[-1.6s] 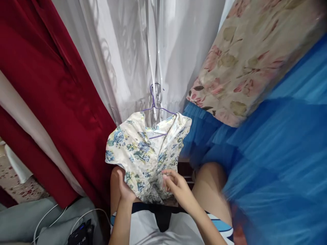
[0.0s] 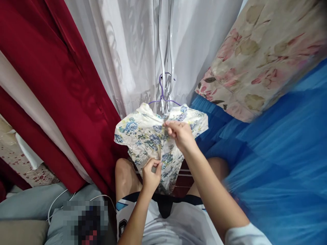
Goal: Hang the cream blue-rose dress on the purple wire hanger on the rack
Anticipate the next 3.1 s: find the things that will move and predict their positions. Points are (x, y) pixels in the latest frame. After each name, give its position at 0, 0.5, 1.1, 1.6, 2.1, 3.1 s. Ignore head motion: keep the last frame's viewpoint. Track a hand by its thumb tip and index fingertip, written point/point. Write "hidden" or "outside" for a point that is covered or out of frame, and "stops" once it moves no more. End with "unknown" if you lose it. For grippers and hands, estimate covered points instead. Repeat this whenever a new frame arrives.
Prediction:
cream blue-rose dress: (162, 144) (164, 145) (161, 144) (169, 142) (170, 176) (187, 147)
left hand: (161, 165)/(162, 167) (159, 124)/(161, 117) (164, 110)/(165, 112) unknown
right hand: (166, 122)/(167, 130) (168, 114)/(168, 121) (164, 119)/(167, 125) (160, 150)/(164, 157) (162, 169)/(161, 158) (204, 102)/(210, 107)

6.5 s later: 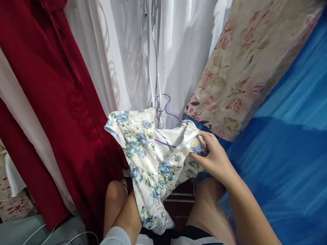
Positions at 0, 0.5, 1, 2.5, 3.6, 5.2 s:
cream blue-rose dress: (156, 163) (161, 169) (169, 169) (173, 164) (163, 166) (190, 218)
purple wire hanger: (165, 119) (163, 121) (162, 126) stops
right hand: (192, 152)/(194, 132) (194, 147)/(197, 126) (206, 147)/(205, 125) (161, 184)/(166, 192) (163, 140)/(167, 146) (193, 197)/(185, 189)

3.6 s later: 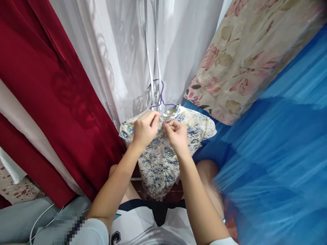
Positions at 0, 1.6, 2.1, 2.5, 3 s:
cream blue-rose dress: (162, 150) (187, 194) (175, 183) (156, 158) (150, 150)
left hand: (159, 115)/(161, 117) (178, 175)/(180, 184) (154, 179)/(145, 177) (122, 148)/(120, 140) (122, 134)/(120, 130)
right hand: (162, 124)/(166, 131) (191, 177)/(183, 170) (197, 181)/(195, 173) (176, 132)/(178, 118) (173, 128)/(174, 131)

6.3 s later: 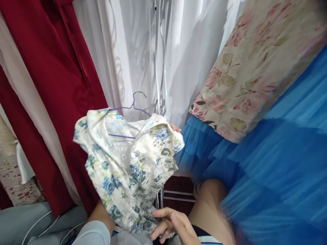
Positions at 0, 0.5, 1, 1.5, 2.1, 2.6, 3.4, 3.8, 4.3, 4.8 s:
cream blue-rose dress: hidden hidden (150, 170) (149, 165) (149, 167) (152, 163) (153, 161) (151, 164) (153, 155) (169, 190)
right hand: (169, 208)/(150, 216) (172, 208)/(157, 216) (160, 184)/(161, 185) (159, 183)/(160, 188) (155, 181)/(156, 183) (157, 185)/(159, 191) (157, 129)/(159, 133) (158, 136)/(160, 142) (153, 160)/(157, 166) (166, 186)/(165, 175)

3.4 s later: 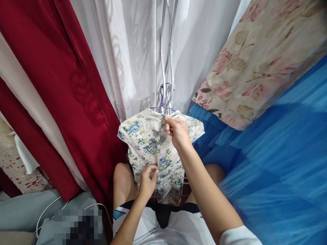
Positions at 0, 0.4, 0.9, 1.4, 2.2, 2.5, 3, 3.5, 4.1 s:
cream blue-rose dress: (159, 150) (159, 152) (158, 144) (174, 175) (190, 159) (180, 148) (193, 152) (193, 152) (159, 145)
left hand: (157, 171)/(158, 171) (165, 120)/(167, 122) (114, 116)/(117, 117) unknown
right hand: (165, 117)/(166, 121) (165, 125)/(167, 131) (159, 149)/(163, 154) (171, 173)/(171, 163) (205, 125)/(207, 128) (186, 115)/(189, 117) (186, 118)/(191, 120) (186, 118)/(190, 121) (183, 120)/(177, 115)

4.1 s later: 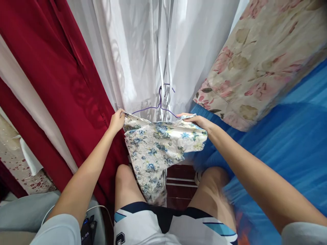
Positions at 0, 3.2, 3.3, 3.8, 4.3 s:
cream blue-rose dress: (158, 146) (169, 164) (173, 162) (177, 157) (180, 152)
left hand: (124, 115)/(126, 115) (139, 173)/(139, 165) (158, 177)/(162, 172) (179, 183)/(178, 181) (175, 176)/(179, 176)
right hand: (183, 121)/(177, 116) (174, 178)/(179, 186) (174, 179)/(180, 187) (174, 183)/(180, 191) (176, 181)/(184, 190)

